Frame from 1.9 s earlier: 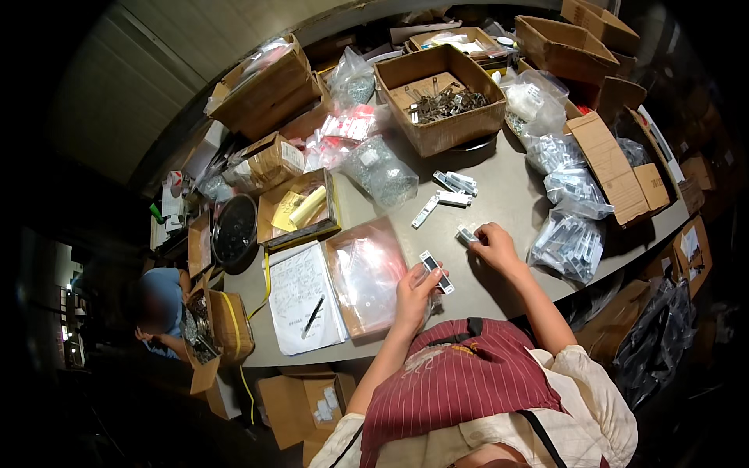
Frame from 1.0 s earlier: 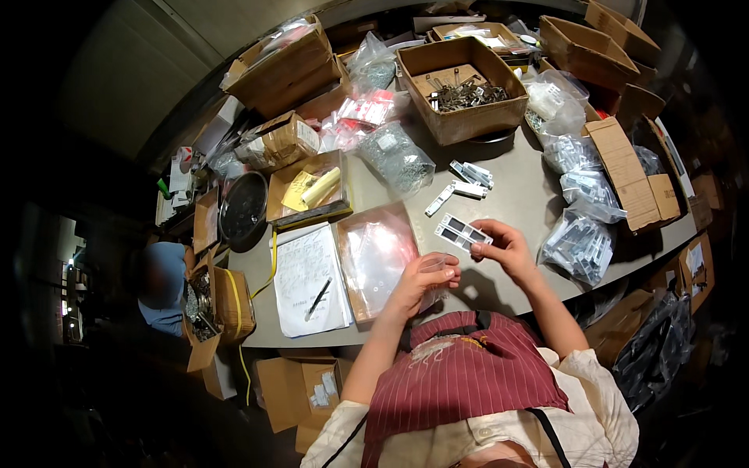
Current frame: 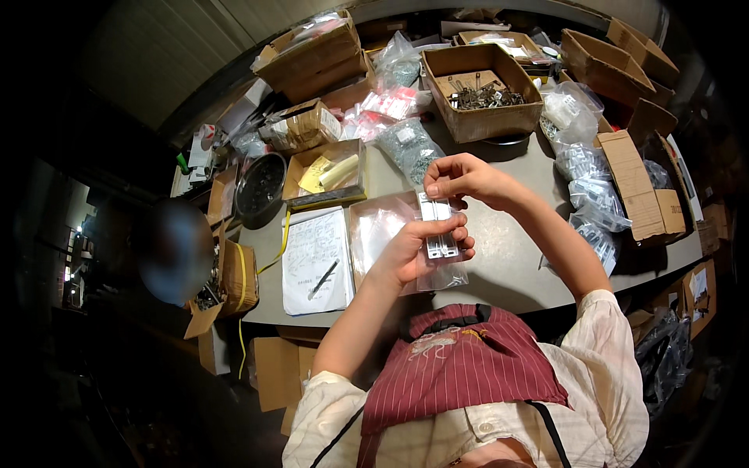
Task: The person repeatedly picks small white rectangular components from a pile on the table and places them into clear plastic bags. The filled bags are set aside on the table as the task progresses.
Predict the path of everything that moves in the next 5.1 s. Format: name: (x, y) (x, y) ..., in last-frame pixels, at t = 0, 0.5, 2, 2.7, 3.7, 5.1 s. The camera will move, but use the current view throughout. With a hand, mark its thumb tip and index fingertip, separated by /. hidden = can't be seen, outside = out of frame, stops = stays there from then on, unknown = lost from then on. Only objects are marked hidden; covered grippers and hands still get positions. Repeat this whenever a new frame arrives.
white rectangular component: (432, 228) hidden (329, 317) hidden hidden hidden
white rectangular component: (446, 227) hidden (331, 308) hidden hidden hidden
small clear plastic bag: (441, 252) (431, 256) (326, 313) hidden hidden hidden
small clear plastic bag: hidden hidden hidden (402, 243) (429, 297) (407, 252)
left hand: (452, 217)/(461, 220) (446, 249)/(460, 236) (300, 309)/(301, 308) (304, 369)/(302, 367) (417, 269)/(415, 268) (415, 258)/(407, 236)
right hand: (432, 190)/(432, 193) (448, 241)/(442, 235) (387, 280)/(386, 273) (394, 232)/(399, 236) (439, 292)/(438, 289) (428, 225)/(416, 212)

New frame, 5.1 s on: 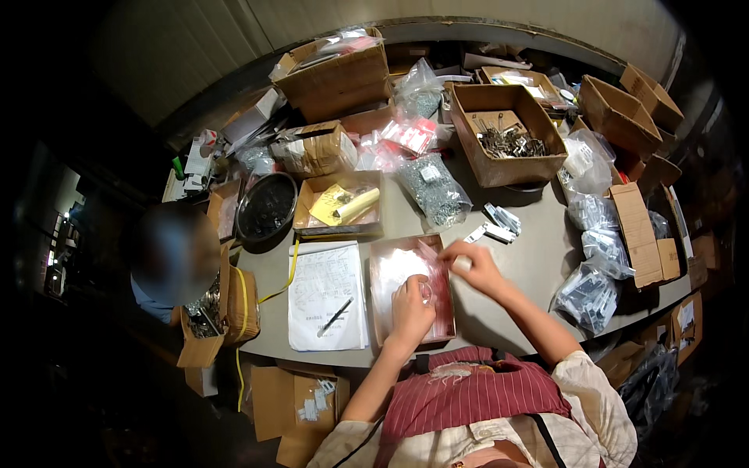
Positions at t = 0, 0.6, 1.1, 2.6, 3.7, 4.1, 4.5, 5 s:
small clear plastic bag: (424, 294) (416, 308) (426, 305) (435, 301) (450, 300) (456, 305) (444, 299) (425, 306)
few small screws: hidden (450, 228) (454, 231) (451, 253) (458, 280) hidden hidden hidden
left hand: (431, 300)/(425, 278) (427, 302)/(416, 285) (439, 298)/(432, 282) (449, 298)/(444, 281) (465, 299)/(462, 279) (473, 305)/(474, 284) (464, 301)/(461, 281) (438, 302)/(433, 286)
right hand: (451, 270)/(440, 257) (447, 223)/(448, 227) (461, 217)/(451, 225) (462, 239)/(448, 242) (463, 274)/(454, 289) (455, 286)/(457, 300) (469, 240)/(468, 232) (459, 250)/(464, 246)

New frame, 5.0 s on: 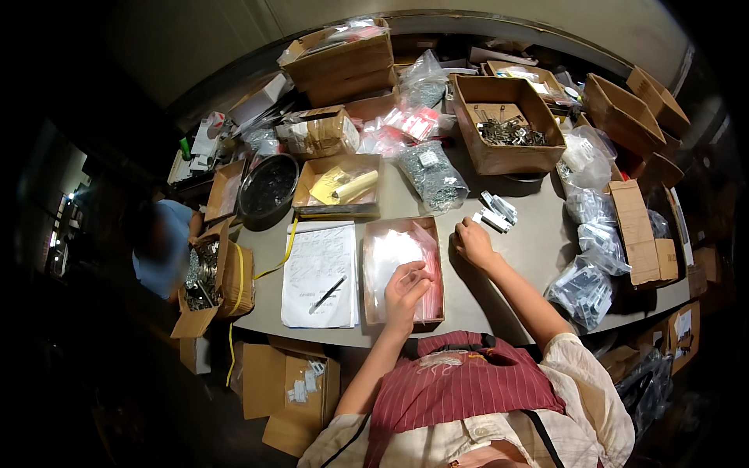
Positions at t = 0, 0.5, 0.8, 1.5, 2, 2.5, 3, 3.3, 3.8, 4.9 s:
small clear plastic bag: (415, 285) (417, 284) (412, 287) (412, 294) (414, 292) (403, 299) (413, 289) (410, 293) (406, 295) (433, 304)
white rectangular component: (470, 225) (467, 236) (465, 233) (475, 239) (474, 242) (476, 242) (476, 244) (497, 290) (520, 286) (520, 286)
white rectangular component: (495, 222) (495, 222) (495, 222) (495, 222) (495, 222) (495, 222) (495, 222) (495, 222) (499, 226) (451, 283)
white rectangular component: (497, 218) (497, 218) (497, 218) (497, 218) (497, 218) (497, 218) (497, 218) (497, 218) (504, 222) (469, 276)
left hand: (428, 282)/(425, 266) (431, 280)/(428, 265) (424, 282)/(419, 268) (421, 284)/(415, 270) (428, 285)/(422, 270) (414, 286)/(409, 270) (388, 259)/(407, 248) (388, 263)/(403, 253) (390, 263)/(402, 254) (449, 282)/(451, 270)
right hand: (455, 236)/(460, 233) (469, 222)/(471, 218) (466, 232)/(472, 220) (479, 219)/(484, 213) (472, 234)/(475, 234) (514, 244)/(521, 249) (486, 253)/(484, 246) (507, 287)/(503, 283) (504, 234)/(508, 224) (476, 282)/(462, 271)

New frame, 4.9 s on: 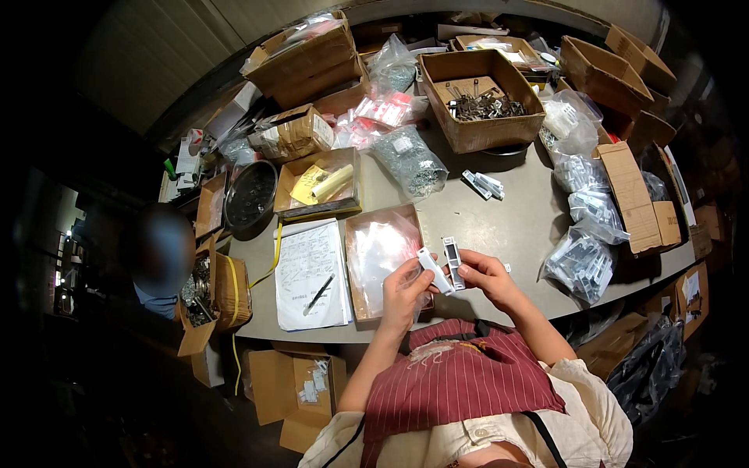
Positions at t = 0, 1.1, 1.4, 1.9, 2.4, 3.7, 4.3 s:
left hand: (432, 271)/(434, 257) (435, 278)/(436, 266) (441, 276)/(438, 268) (442, 278)/(438, 267) (437, 277)/(437, 268) (450, 273)/(444, 269) (450, 277)/(444, 272)

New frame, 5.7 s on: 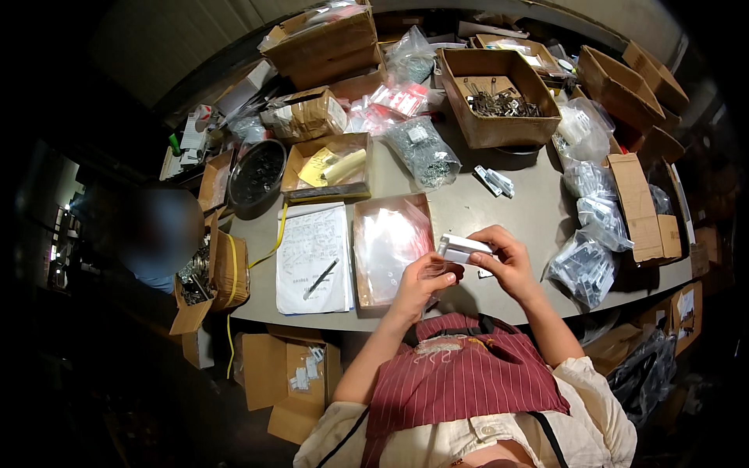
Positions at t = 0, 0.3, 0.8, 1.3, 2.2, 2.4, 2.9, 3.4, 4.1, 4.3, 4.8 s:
small clear plastic bag: (434, 282) (435, 291) (447, 287) (438, 273) (434, 224) (422, 231) (387, 244) (312, 334) hidden hidden hidden
white rectangular component: (463, 256) (459, 265) (459, 259) (444, 251) (444, 226) (429, 228) (392, 232) (317, 332) hidden hidden hidden
white rectangular component: (466, 245) (454, 259) (447, 256) (428, 248) (429, 225) (414, 227) (377, 230) (309, 332) hidden hidden hidden
small clear plastic bag: hidden hidden hidden hidden hidden hidden hidden hidden (423, 257) (431, 255) (414, 273)
left hand: (451, 276)/(454, 263) (465, 292)/(467, 276) (466, 278)/(475, 265) (450, 244)/(461, 235) (408, 213)/(413, 210) (412, 222)/(412, 218) (371, 243)/(370, 244) (294, 341)/(296, 340) (332, 352)/(331, 350) (342, 341)/(347, 337) (394, 296)/(384, 286)
right hand: (472, 259)/(471, 244) (473, 259)/(460, 238) (451, 251)/(440, 229) (436, 220)/(443, 213) (455, 212)/(454, 201) (441, 225)/(439, 199) (416, 255)/(416, 241) (378, 282)/(384, 274) (424, 243)/(415, 233) (421, 246)/(423, 242) (430, 252)/(422, 260)

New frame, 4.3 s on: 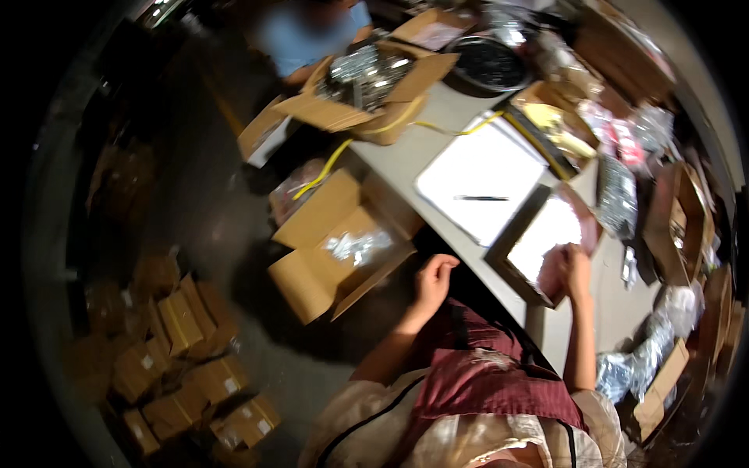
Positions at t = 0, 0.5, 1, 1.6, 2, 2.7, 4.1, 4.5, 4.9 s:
small clear plastic bag: (559, 267) (565, 277) (561, 308) (560, 308) (561, 320) (561, 307) (568, 282) (558, 275) (557, 279)
left hand: (449, 262)/(455, 263) (538, 277)/(535, 262) (572, 297)/(575, 288) (585, 280)/(583, 275) (576, 311)/(570, 301) (564, 301)/(584, 292) (572, 289)/(580, 283) (569, 285)/(570, 273) (567, 291)/(568, 280)
right hand: (560, 254)/(563, 253) (588, 276)/(575, 274) (563, 314)/(571, 292) (571, 312)/(564, 310) (592, 333)/(605, 318) (554, 339)/(559, 313) (608, 275)/(611, 265) (589, 269)/(591, 266) (578, 267)/(581, 263)

